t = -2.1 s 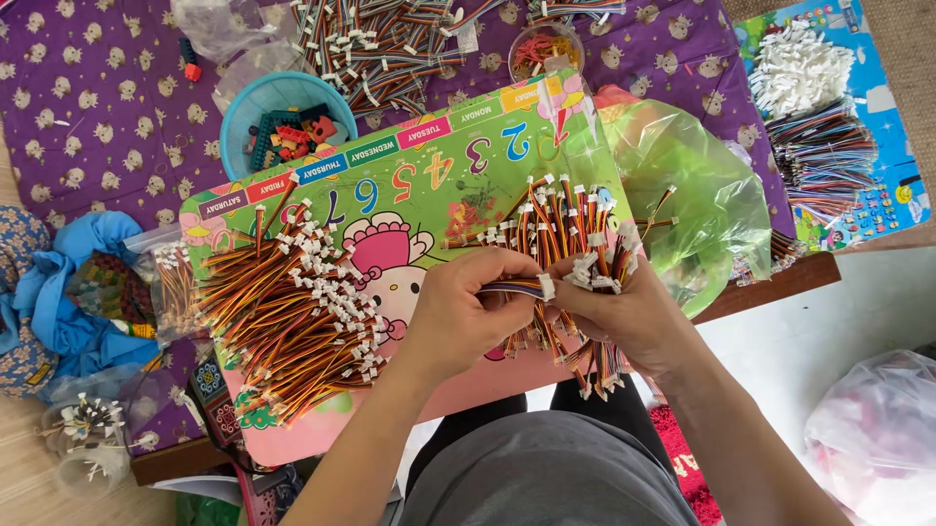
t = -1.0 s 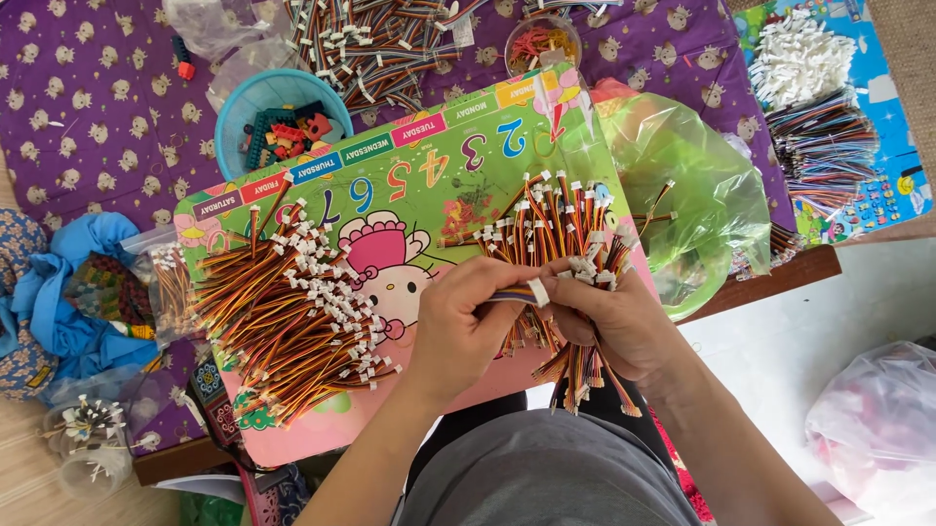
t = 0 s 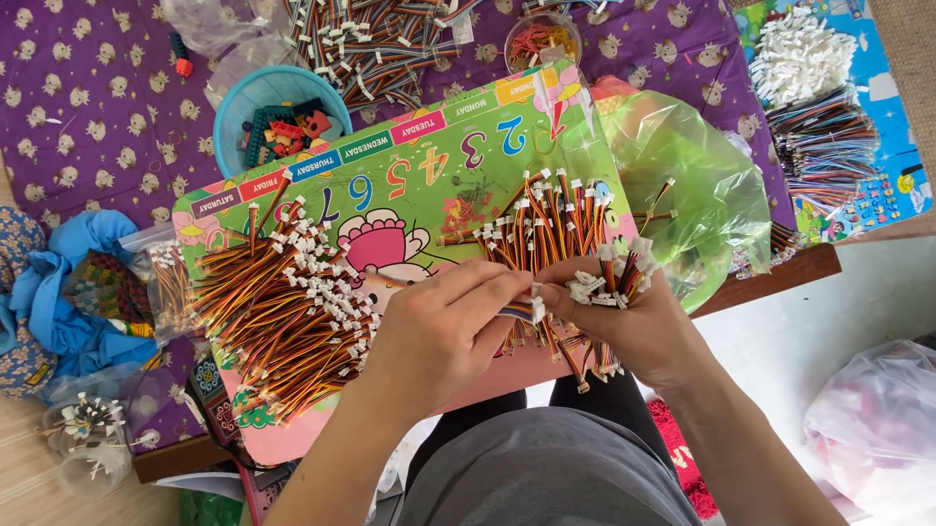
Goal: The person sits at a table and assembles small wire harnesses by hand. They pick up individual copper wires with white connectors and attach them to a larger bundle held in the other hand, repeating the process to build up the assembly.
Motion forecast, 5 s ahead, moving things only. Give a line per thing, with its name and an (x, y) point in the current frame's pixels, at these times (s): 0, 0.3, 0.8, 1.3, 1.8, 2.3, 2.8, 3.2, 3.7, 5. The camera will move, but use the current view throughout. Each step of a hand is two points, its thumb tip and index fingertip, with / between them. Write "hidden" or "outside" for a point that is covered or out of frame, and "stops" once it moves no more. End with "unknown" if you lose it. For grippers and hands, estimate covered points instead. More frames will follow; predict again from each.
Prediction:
bundle of red-orange wires with white connectors: (607, 302) (604, 307) (602, 309) (644, 299) (671, 292) (593, 244) (623, 281) (621, 289) (626, 297) (618, 200)
multicolored ribbon cable with wide white connector: (521, 310) (514, 312) (508, 304) (447, 233) (489, 186) (463, 195) (500, 270) (512, 287) (508, 297) (489, 197)
left hand: (513, 300)/(528, 287) (539, 329)/(538, 283) (531, 314)/(530, 276) (454, 239)/(459, 246) (491, 199)/(484, 197) (480, 202)/(485, 203) (544, 282)/(546, 262) (539, 280)/(546, 259) (547, 291)/(554, 272) (478, 203)/(484, 198)
right hand: (538, 293)/(531, 283) (547, 291)/(537, 288) (530, 303)/(521, 300) (641, 233)/(627, 245) (664, 220)/(665, 257) (566, 243)/(573, 240) (587, 271)/(569, 257) (566, 270)/(559, 267) (552, 276)/(548, 282) (575, 175)/(579, 196)

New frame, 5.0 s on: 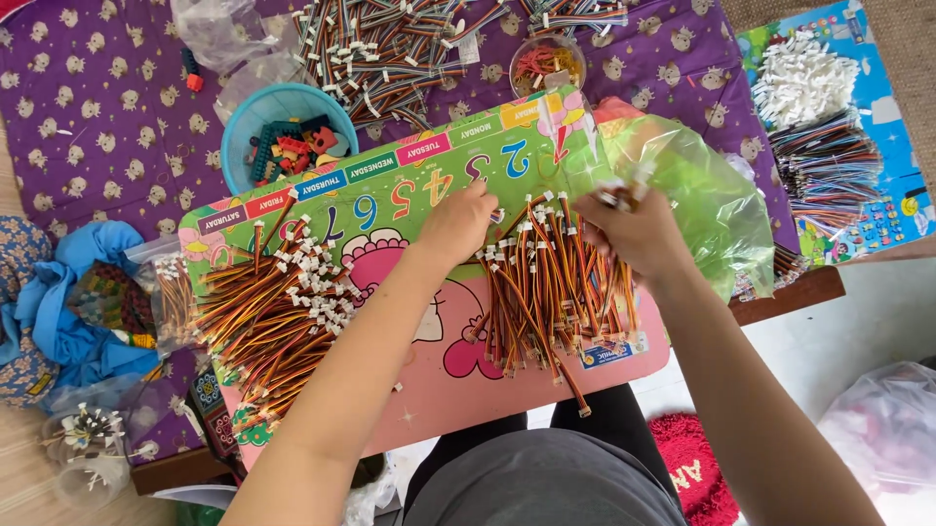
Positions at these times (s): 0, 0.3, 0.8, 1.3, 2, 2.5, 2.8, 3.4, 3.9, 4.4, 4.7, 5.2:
bundle of red-orange wires with white connectors: (622, 226) (542, 196) (634, 245) (579, 359) (590, 367) (600, 363) (598, 361) (637, 315) (513, 280) (583, 282) (600, 292) (601, 306)
multicolored ribbon cable with wide white connector: (493, 216) (495, 222) (476, 207) (500, 341) (496, 341) (497, 348) (509, 350) (440, 275) (447, 236) (435, 232) (433, 228) (478, 276)
left hand: (482, 222)/(488, 218) (477, 218)/(486, 218) (475, 216)/(483, 209) (512, 335)/(525, 317) (504, 340)/(516, 326) (531, 396)/(537, 325) (526, 358)/(533, 321) (466, 282)/(459, 273) (452, 244)/(448, 236) (447, 243)/(438, 230) (444, 238)/(437, 231) (510, 285)/(513, 267)
right hand: (578, 201)/(582, 222) (531, 204)/(533, 197) (574, 233)/(577, 239) (527, 327)/(524, 326) (520, 335)/(519, 341) (538, 329)/(531, 331) (522, 352)/(526, 349) (613, 266)/(611, 276) (508, 285)/(499, 259) (547, 284)/(537, 265) (548, 289)/(547, 279) (545, 301)/(538, 282)

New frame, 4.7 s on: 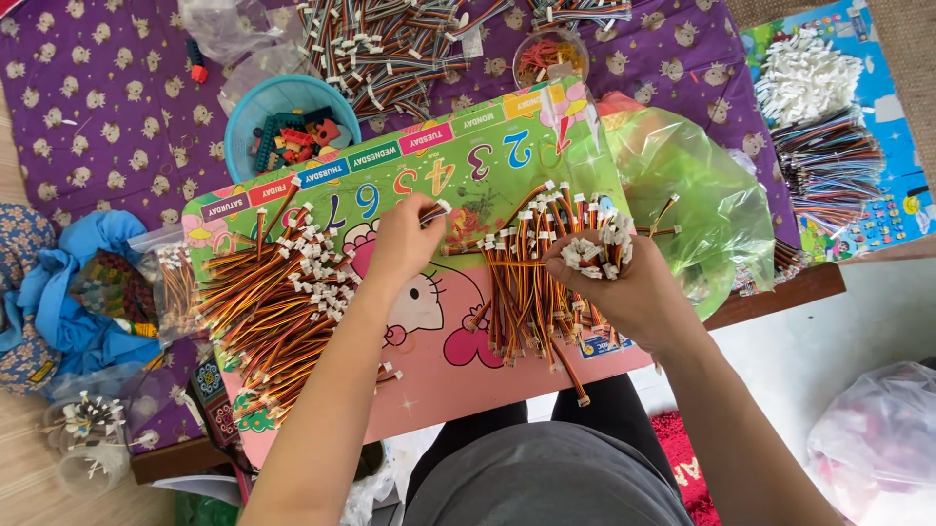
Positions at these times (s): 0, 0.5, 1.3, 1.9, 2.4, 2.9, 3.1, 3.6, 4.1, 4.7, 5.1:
bundle of red-orange wires with white connectors: (600, 267) (600, 282) (599, 311) (602, 308) (625, 280) (569, 166) (557, 168) (577, 179) (541, 184) (552, 229) (560, 251)
multicolored ribbon cable with wide white connector: (434, 212) (479, 251) (502, 290) (516, 302) (467, 257) (449, 226) (446, 220) (416, 209) (393, 214) (470, 230) (466, 246)
single red-orange wire with white connectors: hidden hidden hidden hidden hidden (488, 185) (488, 185) (488, 185) (469, 195) (476, 241) (460, 311)
left hand: (445, 222)/(438, 216) (511, 261)/(514, 243) (516, 289)/(539, 266) (534, 307)/(542, 273) (493, 274)/(482, 253) (451, 234)/(453, 223) (444, 230)/(446, 219) (431, 217)/(436, 213) (412, 220)/(413, 214) (484, 238)/(490, 211) (484, 255)/(489, 239)
right hand: (548, 265)/(547, 255) (545, 277)/(539, 260) (536, 282)/(536, 277) (535, 298)/(534, 289) (594, 228)/(589, 236) (552, 180)/(569, 169) (555, 182)/(558, 174) (551, 190)/(563, 192) (530, 196)/(532, 186) (501, 241)/(503, 225) (505, 248)/(504, 244)

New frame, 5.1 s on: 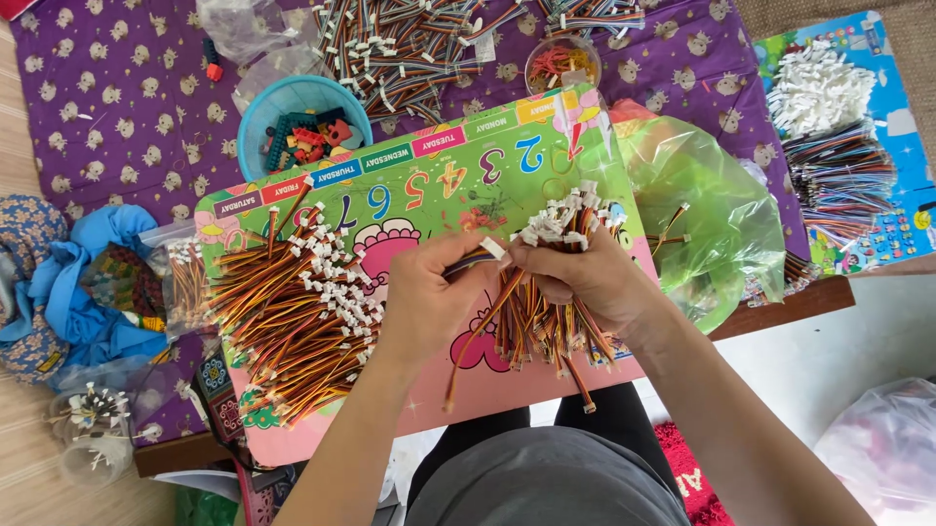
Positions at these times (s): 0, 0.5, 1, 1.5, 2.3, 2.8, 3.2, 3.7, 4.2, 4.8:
bundle of red-orange wires with white connectors: (570, 263) (597, 267) (593, 289) (597, 291) (633, 270) (669, 255) (620, 266) (651, 228) (671, 251) (614, 255)
multicolored ribbon cable with wide white connector: (477, 256) (496, 266) (502, 287) (508, 286) (456, 217) (516, 169) (469, 189) (399, 219) (432, 209) (495, 220)
single red-orange wire with white connectors: (477, 330) (464, 243) hidden hidden hidden hidden hidden hidden hidden hidden
left hand: (495, 265)/(500, 249) (513, 276)/(526, 252) (517, 282)/(534, 263) (523, 293)/(534, 264) (485, 229)/(477, 224) (498, 166)/(513, 167) (590, 289)/(611, 294) (417, 218)/(414, 207) (450, 218)/(438, 212) (508, 232)/(511, 221)
right hand: (515, 258)/(514, 254) (531, 275)/(529, 253) (531, 276)/(533, 276) (542, 281)/(545, 275) (596, 233)/(584, 238) (650, 214)/(635, 210) (585, 246)/(566, 240) (599, 220)/(626, 235) (629, 234)/(629, 233) (572, 256)/(573, 253)

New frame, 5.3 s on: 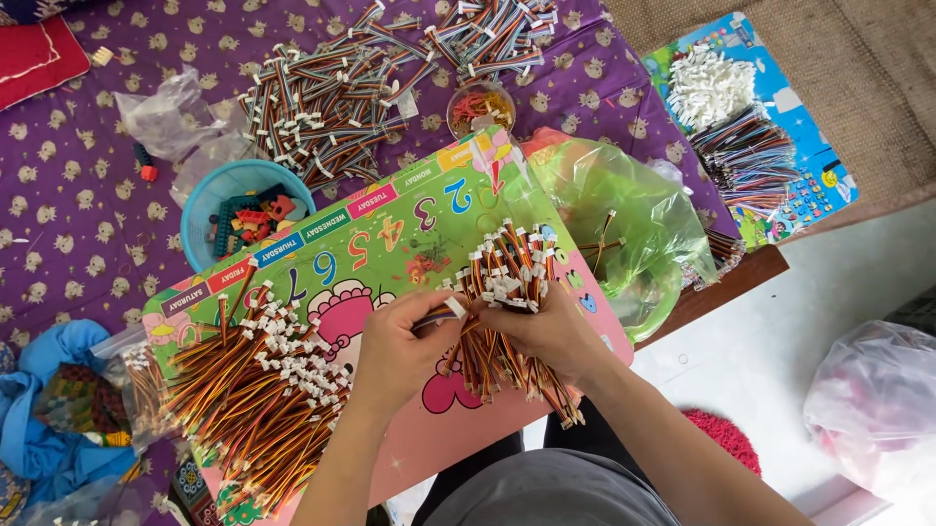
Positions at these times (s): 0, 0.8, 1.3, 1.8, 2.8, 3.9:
bundle of red-orange wires with white connectors: (521, 314) (538, 354) (542, 348) (615, 301) (617, 281) (554, 342)
multicolored ribbon cable with wide white connector: (440, 314) (456, 350) (471, 350) (394, 279) (404, 306) (479, 347)
left hand: (457, 320)/(462, 304) (474, 343)/(482, 324) (488, 355)/(490, 332) (393, 289)/(397, 276) (435, 313)/(433, 297) (489, 345)/(511, 323)
right hand: (471, 315)/(474, 311) (479, 342)/(482, 335) (480, 339)/(484, 337) (594, 264)/(596, 267) (562, 275)/(571, 271) (494, 334)/(497, 335)

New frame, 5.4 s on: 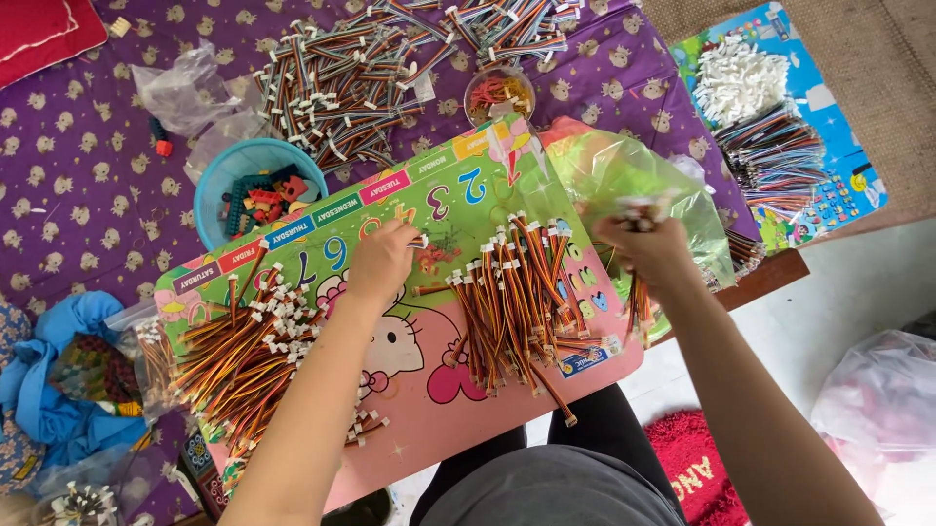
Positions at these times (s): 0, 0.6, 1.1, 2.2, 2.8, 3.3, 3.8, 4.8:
bundle of red-orange wires with white connectors: (638, 248) (593, 260) (555, 311) (567, 344) (567, 343) (567, 340) (586, 326) (576, 224)
multicolored ribbon cable with wide white connector: (417, 243) (414, 255) (440, 304) (475, 343) (471, 339) (492, 344) (436, 286) (445, 237)
left hand: (408, 248)/(417, 239) (423, 262)/(420, 249) (478, 302)/(478, 285) (492, 331)/(503, 320) (484, 338)/(498, 311) (507, 348)/(510, 325) (466, 300)/(458, 268) (440, 244)/(439, 239)
right hand: (601, 229)/(620, 232) (550, 254)/(565, 263) (504, 307)/(515, 289) (507, 321)/(514, 318) (509, 320)/(512, 327) (499, 331)/(503, 328) (549, 279)/(545, 285) (542, 233)/(563, 230)

